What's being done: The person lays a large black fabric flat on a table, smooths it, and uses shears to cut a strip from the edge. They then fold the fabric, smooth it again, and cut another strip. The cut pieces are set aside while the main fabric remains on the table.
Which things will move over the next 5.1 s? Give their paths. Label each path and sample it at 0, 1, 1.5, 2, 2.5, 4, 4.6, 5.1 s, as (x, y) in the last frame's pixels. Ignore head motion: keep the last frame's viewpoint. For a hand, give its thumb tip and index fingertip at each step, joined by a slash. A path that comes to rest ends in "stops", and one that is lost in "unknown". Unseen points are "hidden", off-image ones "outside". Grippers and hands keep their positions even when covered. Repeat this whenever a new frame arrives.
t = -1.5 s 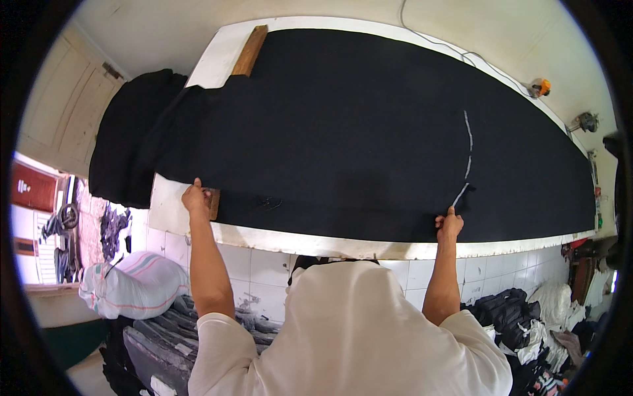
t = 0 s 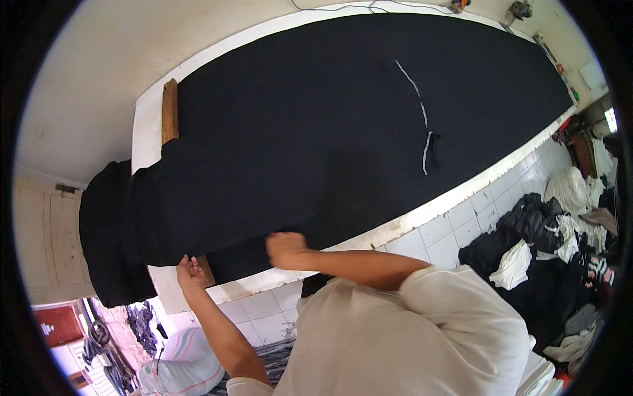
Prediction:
large black fabric: (262, 178) (273, 177) (272, 182) (279, 183) (293, 176) (313, 173) stops
black-handled shears: (454, 142) (454, 142) (454, 142) (454, 142) (452, 134) (419, 209) (416, 198) (412, 187)
left hand: (183, 252)/(186, 255) (165, 260)/(168, 263) (172, 267)/(178, 272) (172, 268)/(178, 269) (311, 208)/(292, 191) (402, 196)/(403, 188) stops
right hand: (278, 254)/(278, 250) (421, 167)/(423, 169) (425, 166)/(429, 170) (424, 170)/(428, 175) (456, 155)/(464, 148) (417, 241)/(421, 240) (413, 229)/(421, 234) (408, 218)/(418, 222)

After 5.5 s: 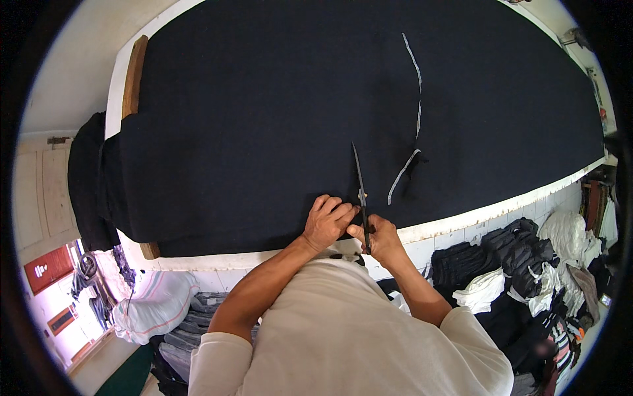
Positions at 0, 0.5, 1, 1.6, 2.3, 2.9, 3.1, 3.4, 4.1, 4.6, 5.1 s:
large black fabric: (247, 166) (245, 162) (241, 159) (235, 156) (230, 154) (224, 152) (225, 150) (222, 150) (209, 166) stops
black-handled shears: (362, 197) (359, 180) (355, 154) (353, 135) (346, 106) (343, 89) (340, 78) (339, 76) (309, 125) (316, 127) (316, 127)
black fabric strip with white edge: hidden hidden hidden hidden hidden hidden hidden hidden (379, 122) (429, 217) (378, 285)
left hand: (351, 221)/(356, 208) (348, 218)/(352, 211) (351, 217)/(356, 211) (354, 219)/(360, 211) (363, 216)/(370, 208) (364, 214)/(371, 207) (363, 214)/(370, 208) (362, 215)/(370, 208) (368, 207)/(372, 198) (429, 325)/(428, 317) (292, 236)/(298, 231)
right hand: (345, 229)/(364, 234) (342, 210)/(360, 215) (340, 182)/(357, 194) (336, 156)/(354, 173) (329, 124)/(345, 144) (323, 99)/(341, 120) (321, 91)/(340, 112) (319, 82)/(339, 103) (309, 165)/(321, 155) (438, 229)/(432, 216) (381, 309)/(387, 301)

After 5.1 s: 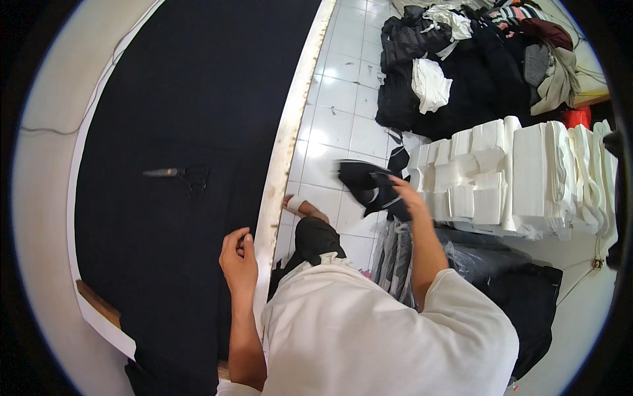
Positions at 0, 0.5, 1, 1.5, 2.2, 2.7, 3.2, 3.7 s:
large black fabric: (173, 297) (170, 302) (183, 341) (174, 375) (179, 348) (193, 385) outside (150, 311)
black-handled shears: (178, 173) (178, 173) (209, 273) (240, 343) (236, 358) stops
left hand: (247, 238)/(247, 231) (228, 324)/(225, 319) (222, 363)/(227, 361) (216, 377)/(224, 373) (169, 392)/(164, 391) outside outside unknown
right hand: (391, 189)/(387, 182) (253, 170)/(246, 162) (255, 266)/(244, 262) (253, 344)/(245, 336) (190, 331)/(194, 325) (146, 262)/(149, 250) (175, 22)/(172, 18) outside

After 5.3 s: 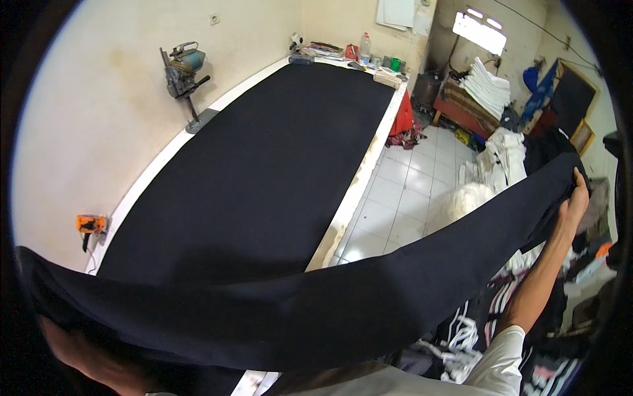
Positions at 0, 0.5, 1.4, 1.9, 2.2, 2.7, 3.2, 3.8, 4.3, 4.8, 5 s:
large black fabric: (316, 317) (316, 113) (325, 63) (322, 104) (333, 87) (328, 89) (301, 113) (298, 106) (297, 111) (304, 105) (309, 93)
dark gray block weight: (301, 59) (301, 59) (301, 59) (301, 59) (301, 59) (301, 59) (301, 59) (306, 60) (321, 57) stops
left hand: (37, 282)/(32, 258) (118, 100)/(118, 99) (175, 171)/(156, 181) (299, 242)/(302, 261) (347, 98)/(337, 98) (351, 92)/(351, 101) (362, 125)/(363, 133) (364, 113)/(364, 119) (364, 124)/(362, 129) (359, 122)/(355, 128) (352, 103)/(349, 115)
right hand: (575, 167)/(571, 162) (404, 14)/(409, 10) (374, 47)/(372, 47) (380, 103)/(380, 105) (374, 86)/(374, 84) (387, 91)/(384, 80) (351, 76)/(349, 69) (307, 67)/(307, 61) (322, 71)/(318, 68) (352, 79)/(346, 75) (358, 78)/(354, 74)

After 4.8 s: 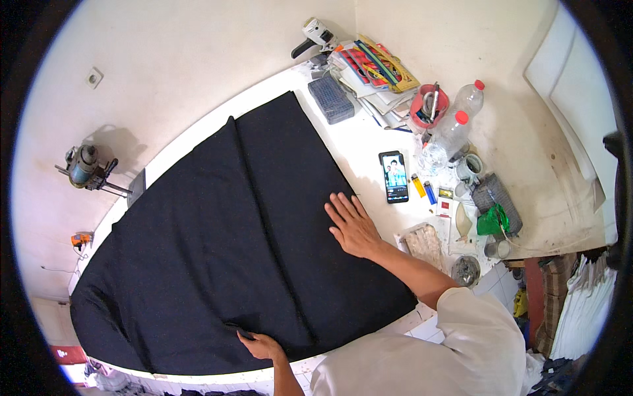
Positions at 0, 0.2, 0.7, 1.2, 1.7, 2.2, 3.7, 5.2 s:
large black fabric: (203, 247) (194, 249) (234, 257) (222, 252) (175, 184) (115, 182) (245, 250) (226, 278)
left hand: (244, 333)/(236, 333) (227, 323)/(226, 325) (394, 290)/(388, 271) (253, 340)/(266, 334) (84, 308)/(87, 301) (64, 333)/(57, 323) (193, 355)/(195, 354) (180, 362)/(181, 358)
right hand: (336, 221)/(336, 197) (351, 225)/(358, 203) (358, 317)/(356, 298) (366, 278)/(353, 275) (260, 16)/(252, 24) unknown

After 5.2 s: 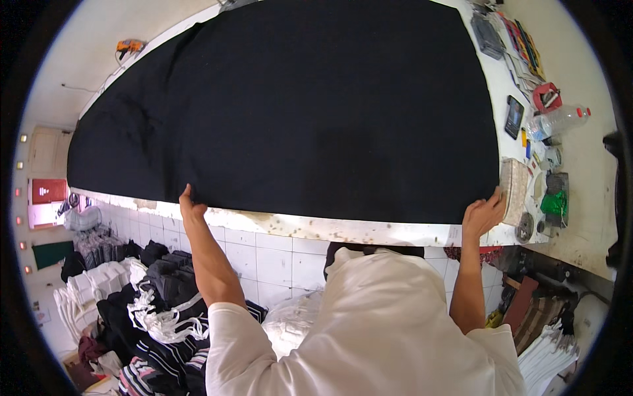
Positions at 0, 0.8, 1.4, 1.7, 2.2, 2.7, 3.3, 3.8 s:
large black fabric: (297, 114) (285, 126) (295, 118) (326, 93) stops
beige brick weight: (513, 191) (513, 191) (513, 191) (513, 191) (513, 191) (508, 177) (510, 186) (489, 182)
left hand: (188, 183)/(192, 180) (183, 188)/(187, 199) (186, 188)/(188, 198) (310, 164)/(297, 146) (400, 210)/(407, 187) (453, 225)/(466, 208) (456, 179)/(457, 165) (460, 109)/(457, 88)
right hand: (484, 198)/(499, 190) (481, 191)/(493, 181) (478, 188)/(489, 179) (413, 169)/(422, 150) (463, 188)/(474, 174) (496, 182)/(520, 167) (500, 183)/(522, 168) (472, 190)/(495, 169)

